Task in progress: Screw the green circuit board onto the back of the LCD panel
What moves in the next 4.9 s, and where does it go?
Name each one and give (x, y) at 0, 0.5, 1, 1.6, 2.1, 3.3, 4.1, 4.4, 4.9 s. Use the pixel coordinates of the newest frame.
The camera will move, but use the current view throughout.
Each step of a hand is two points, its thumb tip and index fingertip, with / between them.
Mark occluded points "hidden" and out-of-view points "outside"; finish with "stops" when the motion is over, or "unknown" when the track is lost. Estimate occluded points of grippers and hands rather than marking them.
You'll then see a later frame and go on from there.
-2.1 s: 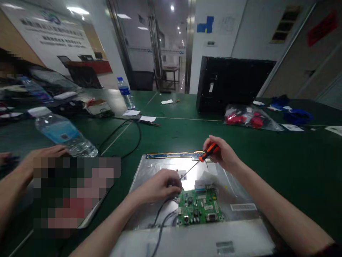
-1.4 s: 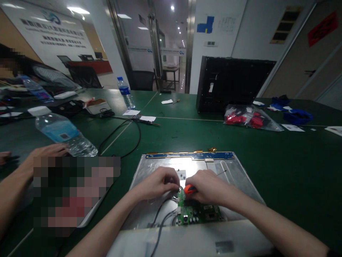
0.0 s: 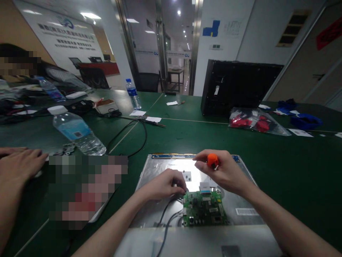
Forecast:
orange and black screwdriver: (213, 161) (196, 166) (197, 168) (195, 166) (194, 167) (190, 173) (192, 172) (193, 172) (190, 173)
right hand: (195, 164)/(194, 166) (182, 172)/(189, 170) (185, 175)/(194, 172) (188, 171)/(190, 162) (188, 172)/(189, 162) (187, 176)/(184, 169) (191, 178)/(185, 166) (186, 176)/(185, 166) (186, 180)/(184, 169)

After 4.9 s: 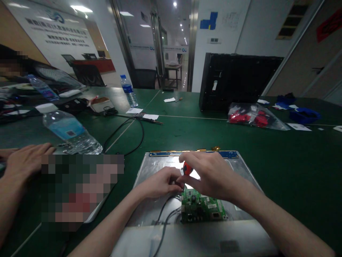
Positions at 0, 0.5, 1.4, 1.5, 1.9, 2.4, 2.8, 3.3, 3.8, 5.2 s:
right hand: (183, 178)/(181, 166) (185, 176)/(181, 164) (188, 173)/(181, 164) (188, 170)/(181, 162) (189, 174)/(180, 164) (187, 176)/(181, 166) (190, 175)/(181, 162) (191, 175)/(182, 167) (187, 181)/(181, 170) (185, 176)/(185, 167)

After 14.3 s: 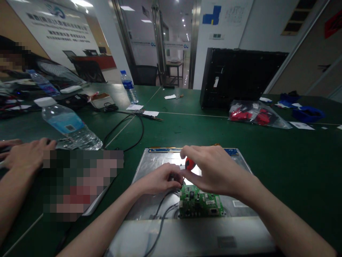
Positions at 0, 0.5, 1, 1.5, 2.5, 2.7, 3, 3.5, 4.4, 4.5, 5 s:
right hand: (183, 172)/(185, 166) (181, 174)/(186, 167) (182, 172)/(186, 166) (183, 172)/(186, 163) (185, 169)/(180, 159) (181, 173)/(183, 164) (186, 169)/(183, 161) (187, 169)/(183, 163) (183, 166)/(186, 160) (183, 166)/(185, 159) (187, 169)/(182, 163)

